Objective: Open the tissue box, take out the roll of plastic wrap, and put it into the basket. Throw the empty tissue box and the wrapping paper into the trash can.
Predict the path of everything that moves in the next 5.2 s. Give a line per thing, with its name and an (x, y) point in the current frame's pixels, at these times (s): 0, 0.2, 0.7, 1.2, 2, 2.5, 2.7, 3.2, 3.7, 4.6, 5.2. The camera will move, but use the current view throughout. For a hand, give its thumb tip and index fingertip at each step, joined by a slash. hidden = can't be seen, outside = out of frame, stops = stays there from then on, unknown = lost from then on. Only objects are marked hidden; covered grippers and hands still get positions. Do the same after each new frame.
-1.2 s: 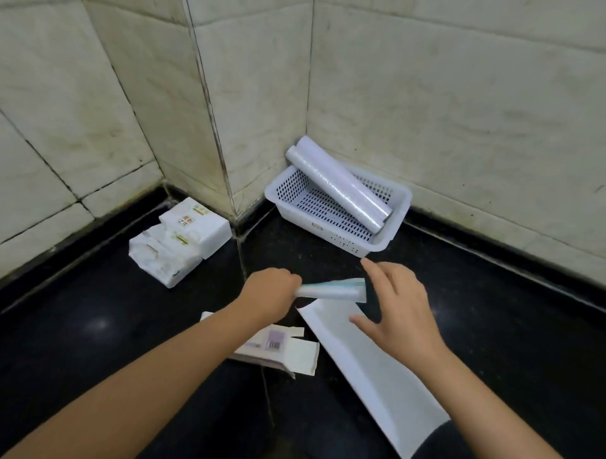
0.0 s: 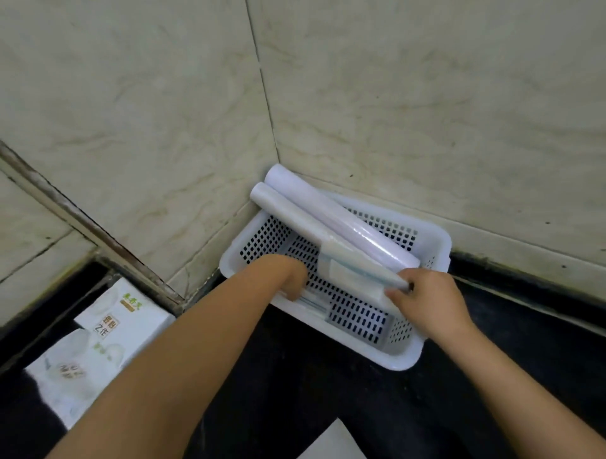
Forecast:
folded translucent plastic bags with blue stripe: (348, 278) (332, 282) (315, 293) (297, 296) (297, 296) hidden hidden hidden hidden hidden hidden
white paper sheet: (333, 445) (333, 445) (333, 445) (333, 445) outside hidden hidden outside hidden hidden hidden
left hand: (290, 294)/(293, 287) (283, 276)/(290, 281) (290, 277)/(307, 270) (242, 369)/(269, 329) outside unknown
right hand: (385, 286)/(396, 296) (358, 289)/(371, 301) (329, 309)/(328, 323) (385, 385)/(374, 364) outside unknown

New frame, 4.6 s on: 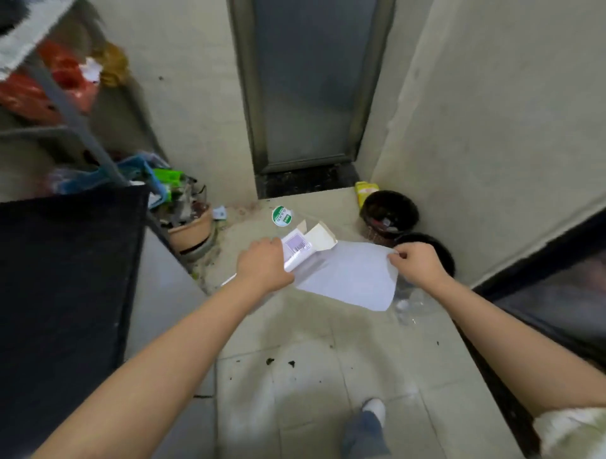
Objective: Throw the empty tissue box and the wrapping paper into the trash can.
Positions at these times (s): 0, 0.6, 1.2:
white and purple cardboard box: (287, 254) (426, 220) (423, 213)
white paper sheet: (348, 273) (481, 261) (450, 259)
clear plastic wrapper with green label: (346, 248) (511, 223) (467, 229)
left hand: (288, 271)/(273, 251) (428, 226)/(413, 213) (432, 210)/(415, 203)
right hand: (394, 257)/(400, 272) (537, 249)/(534, 262) (485, 234)/(481, 242)

